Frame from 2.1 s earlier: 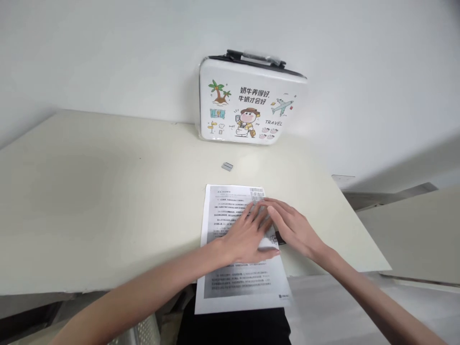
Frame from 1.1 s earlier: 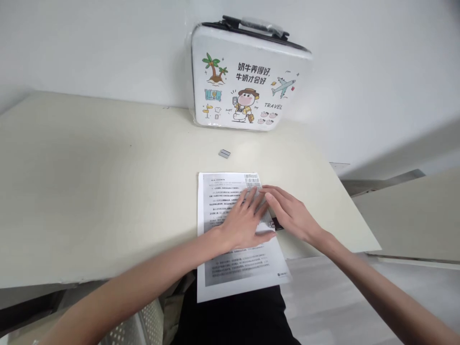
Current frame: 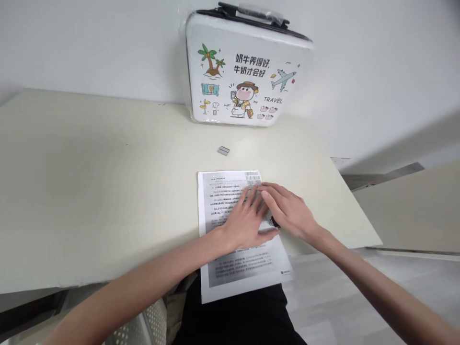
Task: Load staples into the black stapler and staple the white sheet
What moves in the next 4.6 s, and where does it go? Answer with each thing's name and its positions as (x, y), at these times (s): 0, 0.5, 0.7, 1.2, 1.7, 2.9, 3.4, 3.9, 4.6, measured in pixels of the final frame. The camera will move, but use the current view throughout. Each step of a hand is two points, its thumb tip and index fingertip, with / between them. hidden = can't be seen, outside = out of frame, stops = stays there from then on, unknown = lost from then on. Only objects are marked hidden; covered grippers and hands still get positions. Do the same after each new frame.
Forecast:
black stapler with orange button: (277, 221) (303, 213) (303, 214) (287, 223) (290, 219) (299, 202) (300, 202) (302, 200) (300, 203)
white printed sheet: (239, 232) (237, 233) (238, 231) (237, 229) (208, 221) (173, 202) stops
left hand: (280, 233)/(275, 199) (276, 234)/(273, 198) (278, 233)/(276, 199) (278, 234)/(275, 196) (242, 225)/(250, 196) (169, 198)/(170, 177) (224, 192)/(224, 189) (264, 197)/(264, 198) (265, 215)/(261, 214)
right hand: (265, 194)/(256, 192) (257, 200)/(253, 189) (256, 200)/(253, 190) (274, 191)/(263, 190) (294, 223)/(292, 210) (305, 206)/(302, 195) (323, 198)/(306, 195) (322, 196)/(305, 195) (305, 211)/(300, 200)

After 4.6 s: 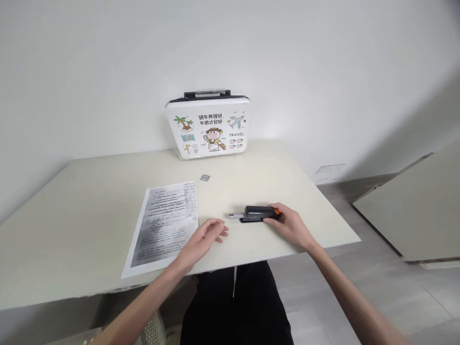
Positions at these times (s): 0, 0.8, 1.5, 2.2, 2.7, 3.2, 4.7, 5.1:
black stapler with orange button: (259, 213) (240, 226) (232, 208) (199, 194) (173, 176) stops
silver staple strip: hidden hidden (214, 212) hidden hidden hidden hidden (304, 189)
left hand: (224, 224)/(226, 226) (217, 212)/(222, 211) (202, 202)/(204, 209) (189, 206)/(195, 193) (183, 200)/(188, 199) (187, 202)/(192, 204) (151, 217)/(152, 213) (162, 222)/(158, 212)
right hand: (266, 219)/(266, 211) (259, 237)/(236, 239) (254, 214)/(231, 215) (206, 196)/(204, 190) (175, 178)/(180, 171) (184, 187)/(185, 178) (297, 185)/(295, 184) (308, 195)/(313, 189)

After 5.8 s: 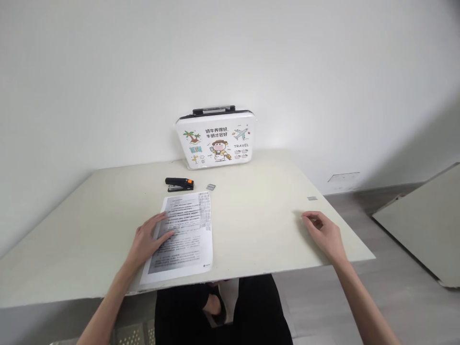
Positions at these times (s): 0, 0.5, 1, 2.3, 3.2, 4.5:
black stapler with orange button: (180, 184) (180, 184) (180, 184) (257, 226) (253, 228) (251, 228)
left hand: (172, 228)/(167, 217) (154, 221)/(155, 219) (166, 198)/(167, 191) (256, 232)/(253, 224) (240, 233)/(238, 232) (212, 190)/(207, 182)
right hand: (304, 218)/(303, 218) (304, 219)/(303, 219) (302, 219)/(303, 219) (279, 216)/(275, 219) (270, 217)/(264, 222) (257, 229)/(257, 223)

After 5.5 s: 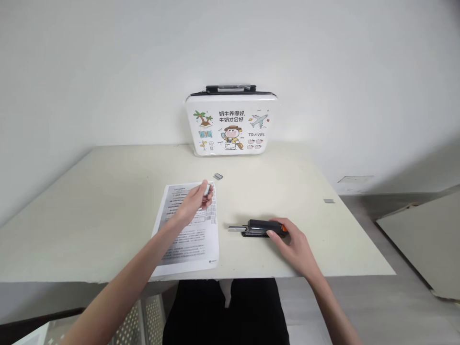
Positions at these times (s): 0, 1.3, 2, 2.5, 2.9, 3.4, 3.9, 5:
white printed sheet: (187, 226) (187, 226) (187, 226) (187, 226) (187, 226) (187, 232) (210, 240) (221, 234)
silver staple strip: (208, 190) (239, 227) (238, 228) hidden hidden hidden hidden hidden
left hand: (211, 180)/(212, 193) (240, 230)/(246, 224) (234, 232)/(235, 227) (254, 241)/(248, 230) (251, 239)/(245, 227) (199, 287)/(207, 251) (210, 282)/(238, 271) (253, 252)/(252, 221)
right hand: (269, 231)/(270, 225) (271, 230)/(272, 223) (272, 231)/(272, 224) (273, 236)/(272, 230) (273, 235)/(271, 229) (272, 237)/(271, 230) (272, 237)/(270, 229) (251, 214)/(249, 209)

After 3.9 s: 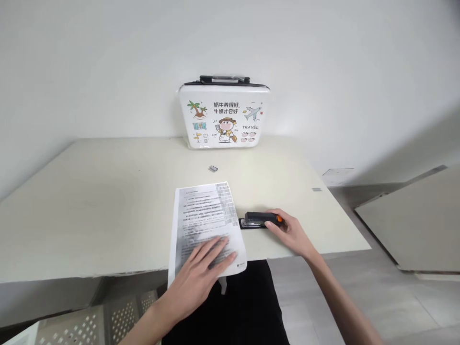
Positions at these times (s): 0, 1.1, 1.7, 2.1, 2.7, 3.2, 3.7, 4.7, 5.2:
black stapler with orange button: (261, 219) (253, 220) (247, 221) (245, 224) (246, 225) stops
white printed sheet: (206, 230) (214, 225) (218, 225) stops
left hand: (209, 267)/(236, 254) (249, 238)/(246, 209) (252, 233)/(247, 206) stops
right hand: (266, 222)/(263, 216) (246, 201)/(244, 198) (238, 206)/(235, 201) (236, 209)/(235, 203) stops

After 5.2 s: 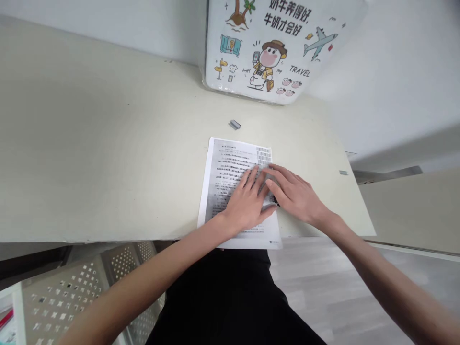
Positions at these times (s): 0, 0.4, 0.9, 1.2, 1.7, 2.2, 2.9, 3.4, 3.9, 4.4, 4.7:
black stapler with orange button: (277, 200) (291, 198) (310, 196) (308, 198) (283, 200) (303, 199) (307, 197) (324, 192) (344, 191) (336, 187) (314, 181)
white printed sheet: (239, 191) (239, 191) (238, 193) (238, 194) (237, 193) (237, 194) (240, 199) (266, 199) (314, 168) stops
left hand: (278, 208)/(272, 178) (277, 207)/(271, 179) (274, 206)/(269, 179) (273, 208)/(268, 179) (278, 209)/(272, 178) (278, 212)/(270, 179) (267, 204)/(268, 178) (246, 223)/(256, 193) (306, 190)/(303, 167) (293, 169)/(290, 160) (258, 146)/(251, 151)
right hand: (270, 182)/(262, 172) (268, 181)/(259, 170) (267, 184)/(258, 169) (264, 184)/(257, 168) (281, 186)/(269, 176) (304, 204)/(304, 194) (310, 203)/(307, 195) (330, 198)/(321, 192) (348, 197)/(344, 190) (339, 194)/(335, 189) (317, 186)/(314, 180)

